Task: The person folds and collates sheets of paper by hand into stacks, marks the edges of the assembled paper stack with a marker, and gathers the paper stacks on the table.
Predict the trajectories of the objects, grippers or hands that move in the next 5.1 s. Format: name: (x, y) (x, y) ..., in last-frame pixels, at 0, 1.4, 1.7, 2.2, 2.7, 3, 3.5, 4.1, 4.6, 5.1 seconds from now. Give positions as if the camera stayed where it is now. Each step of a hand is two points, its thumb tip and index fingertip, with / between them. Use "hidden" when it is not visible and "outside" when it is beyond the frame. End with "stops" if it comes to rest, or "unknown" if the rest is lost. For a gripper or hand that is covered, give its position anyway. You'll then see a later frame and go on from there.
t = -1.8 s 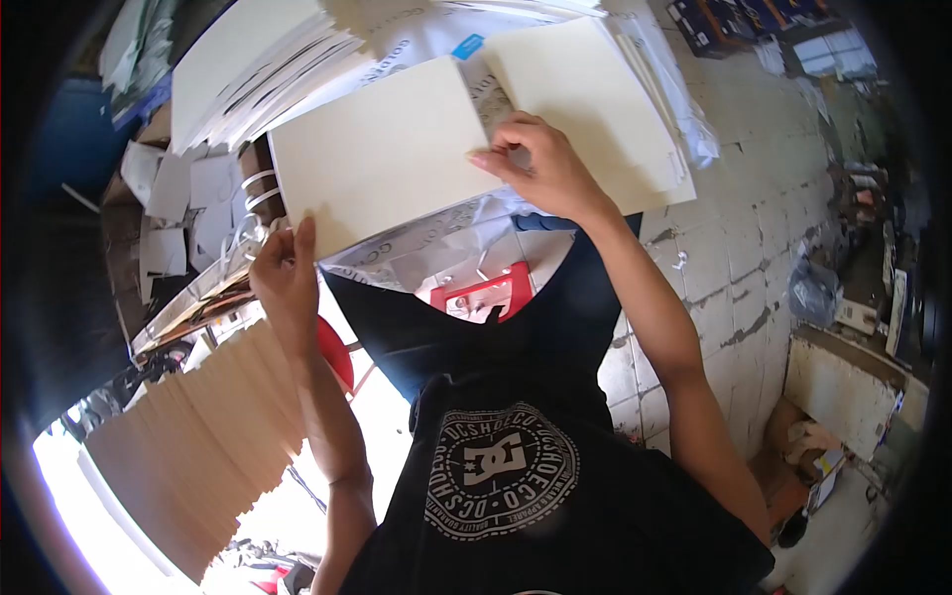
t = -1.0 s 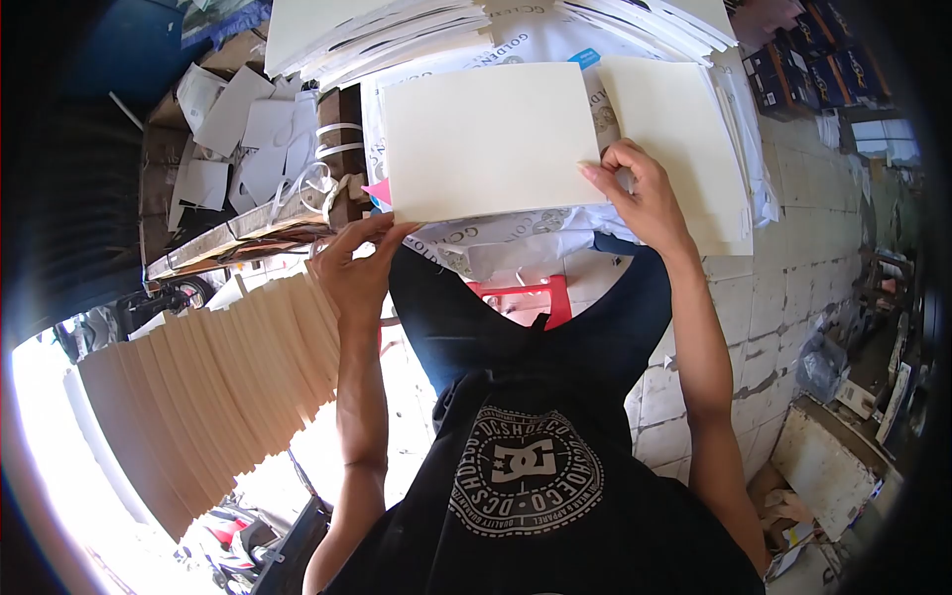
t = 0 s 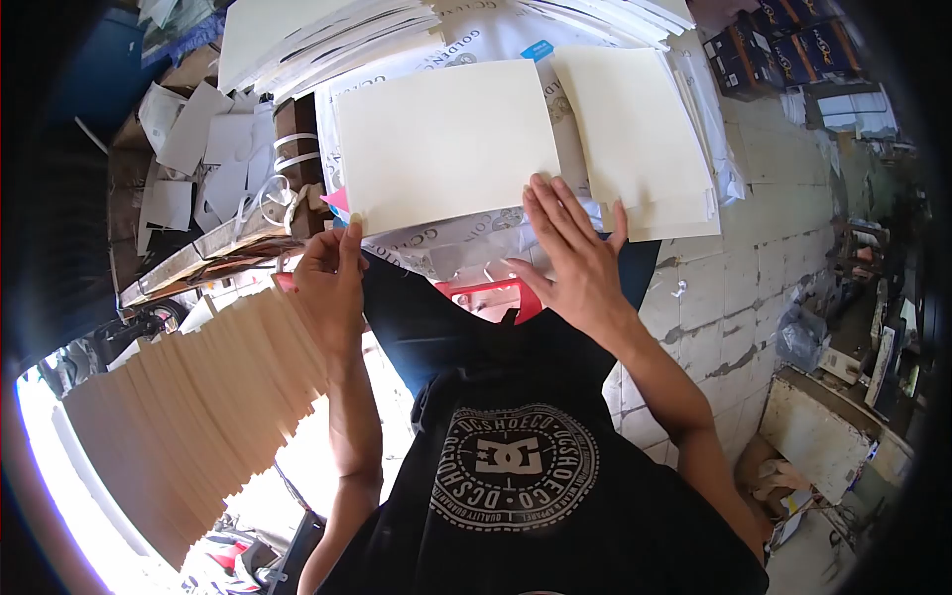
cream folded paper sheet: (635, 134) (634, 138) (766, 216) (549, 335) (570, 325) (821, 204) (557, 103) (467, 133) (463, 130) (458, 130)
left hand: (356, 227)/(361, 239) (341, 184)/(323, 162) (603, 408)/(563, 347) (596, 337)/(587, 302) (507, 306)/(495, 295) (227, 189)/(202, 193) (385, 244)/(381, 250) (393, 256)/(382, 247) stops
right hand: (512, 265)/(527, 194) (711, 173)/(712, 177) (822, 314)/(822, 305) (618, 323)/(609, 304) (679, 311)/(678, 309) (895, 381)/(892, 330) (665, 152)/(662, 137) (571, 140)/(568, 131) (566, 122)/(564, 115) (559, 119)/(560, 112)

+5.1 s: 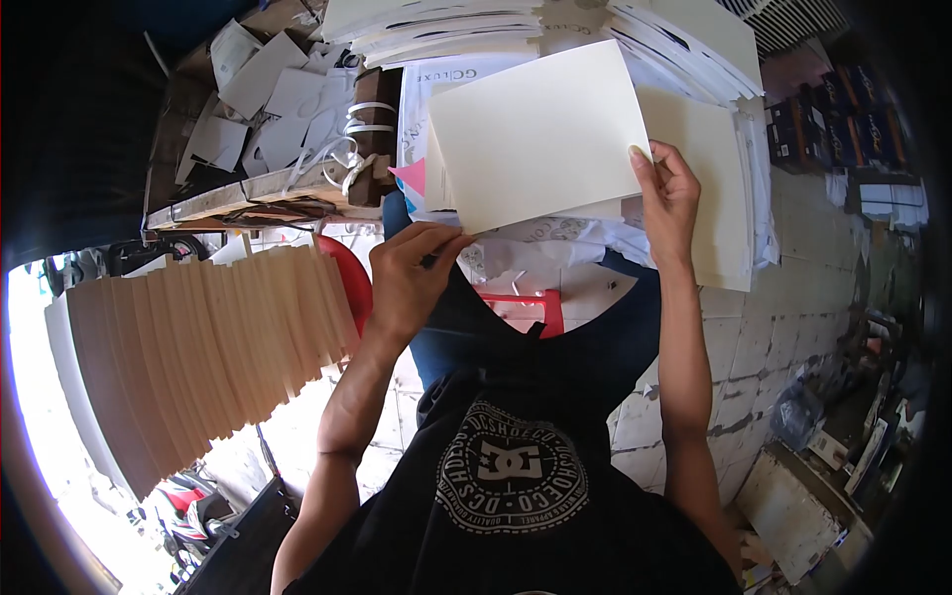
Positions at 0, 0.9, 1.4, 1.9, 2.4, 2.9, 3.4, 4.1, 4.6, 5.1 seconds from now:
cream folded paper sheet: (538, 138) (542, 137) (538, 139) (536, 139) (535, 140) (535, 140) (528, 145) (508, 160) outside outside
block of printed pages: (436, 171) (436, 171) (436, 171) hidden hidden hidden hidden (511, 179) outside outside
left hand: (462, 239)/(456, 226) (465, 241)/(458, 228) (463, 239)/(458, 230) (466, 221)/(470, 250) (465, 222)/(471, 242) (466, 221)/(472, 242) (465, 220)/(471, 241) (407, 245)/(442, 272) (356, 289)/(372, 283) (406, 255)/(413, 254)
right hand: (636, 152)/(636, 146) (640, 154)/(637, 146) (633, 156)/(632, 145) (633, 155)/(629, 160) (634, 159)/(644, 171) (635, 161)/(647, 175) (563, 206)/(603, 152) (569, 206)/(547, 154) outside (732, 241)/(763, 235)

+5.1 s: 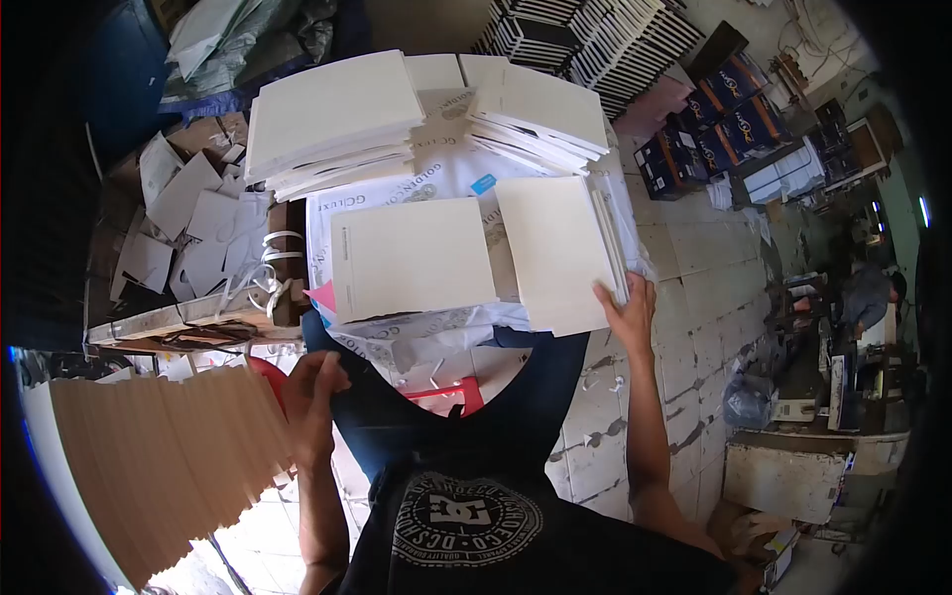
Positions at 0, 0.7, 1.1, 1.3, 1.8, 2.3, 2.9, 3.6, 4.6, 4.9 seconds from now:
cream folded paper sheet: (555, 250) (607, 229) (468, 411) (436, 395) (434, 395) (464, 293) (497, 181) (404, 248) (417, 251) (417, 253)
left hand: (331, 359)/(336, 359) (424, 400)/(418, 384) (570, 400)/(563, 373) (508, 385)/(500, 362) (503, 370)/(490, 364) unknown
right hand: (603, 286)/(631, 270) (706, 273)/(706, 264) (629, 356)/(621, 345) (538, 361)/(534, 345) (539, 351)/(539, 341) unknown

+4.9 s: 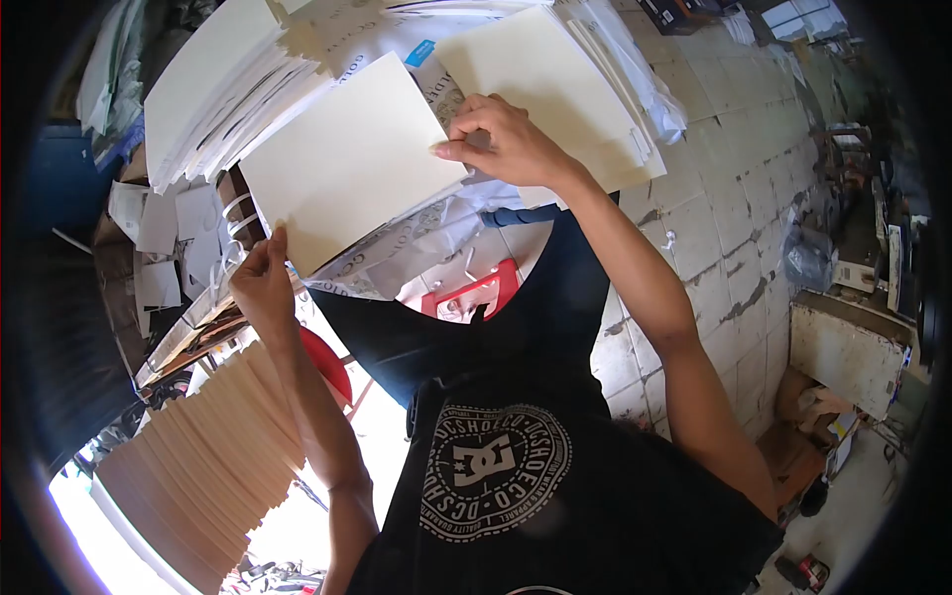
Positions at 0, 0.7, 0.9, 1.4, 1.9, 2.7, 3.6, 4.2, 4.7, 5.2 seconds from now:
cream folded paper sheet: (543, 92) (543, 92) (543, 92) (543, 92) (543, 92) (543, 92) (543, 92) (532, 97) (616, 76) (457, 329)
block of printed pages: hidden hidden hidden hidden hidden hidden (357, 186) (331, 172) (345, 177) (345, 177)
left hand: (279, 230)/(284, 243) (283, 227)/(291, 243) (285, 226)/(290, 240) (287, 229)/(291, 240) (290, 229)/(290, 240) (305, 271)/(307, 283) (271, 303)/(301, 286) (270, 254)/(282, 254) (275, 335)/(221, 304) (501, 327)/(473, 286)
right hand: (440, 153)/(463, 150) (448, 151)/(473, 152) (447, 151)/(476, 153) (449, 165)/(492, 163) (448, 168)/(480, 181) (452, 171)/(479, 174) (316, 278)/(293, 241) (592, 117)/(640, 97) (725, 186)/(725, 177) (517, 299)/(509, 280)

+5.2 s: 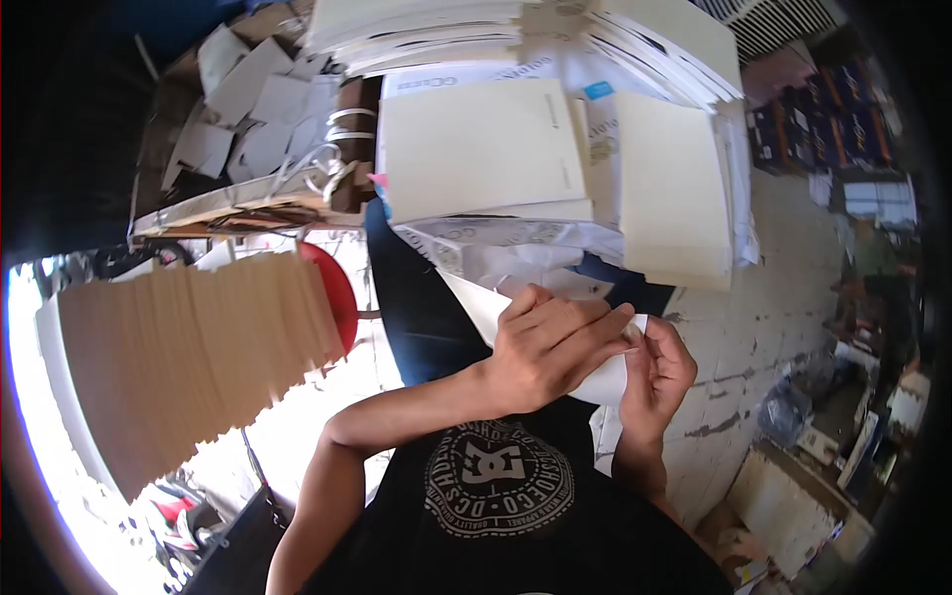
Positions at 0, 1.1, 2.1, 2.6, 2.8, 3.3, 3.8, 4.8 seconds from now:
cream folded paper sheet: (550, 339) (550, 125) (486, 136) (490, 136) (486, 135) stops
left hand: (614, 354)/(625, 313) (390, 227)/(372, 218) (398, 226)/(394, 218) (378, 209)/(397, 227) (381, 208)/(404, 229) (408, 225)/(402, 227) (403, 225)/(396, 217) (401, 209)/(409, 235)
right hand: (632, 338)/(632, 320) (640, 166)/(639, 160) (575, 154)/(576, 152) (575, 151)/(579, 149) (573, 152)/(577, 149) (572, 151)/(575, 148) (572, 151)/(574, 149) (573, 156)/(583, 168)

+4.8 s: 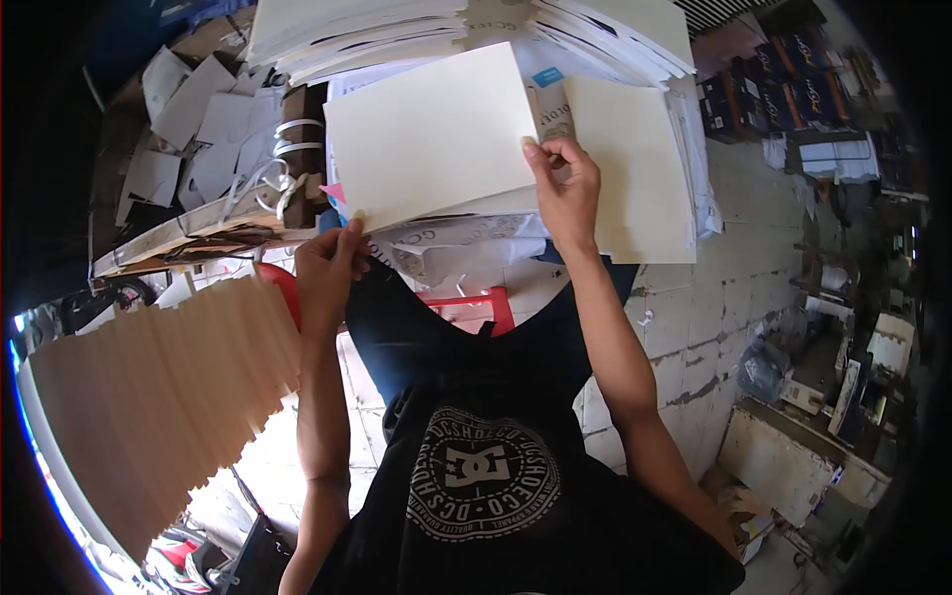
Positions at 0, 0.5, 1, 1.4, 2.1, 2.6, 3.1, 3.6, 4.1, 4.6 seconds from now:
cream folded paper sheet: (431, 138) (433, 138) (438, 144) (406, 159) outside stops
cream folded paper sheet: (632, 161) (632, 161) (632, 161) (632, 161) (632, 161) (694, 170) (532, 343) (507, 345) (671, 249) (457, 103)
block of printed pages: hidden hidden hidden (412, 174) outside outside hidden hidden hidden hidden
left hand: (357, 220)/(367, 245) (356, 219)/(367, 245) (356, 220)/(366, 244) (310, 256)/(337, 274) (285, 313)/(302, 309) (531, 295)/(518, 265) (594, 339)/(607, 305) (588, 343)/(591, 305) (225, 165)/(206, 166) (346, 158)/(346, 155)
right hand: (528, 146)/(539, 158) (525, 148)/(539, 160) (419, 260)/(451, 186) (455, 203)/(428, 147) (519, 50)/outside (747, 247)/(748, 242) (614, 323)/(608, 310) (587, 328)/(582, 314) (777, 339)/(756, 332) (582, 173)/(591, 157)

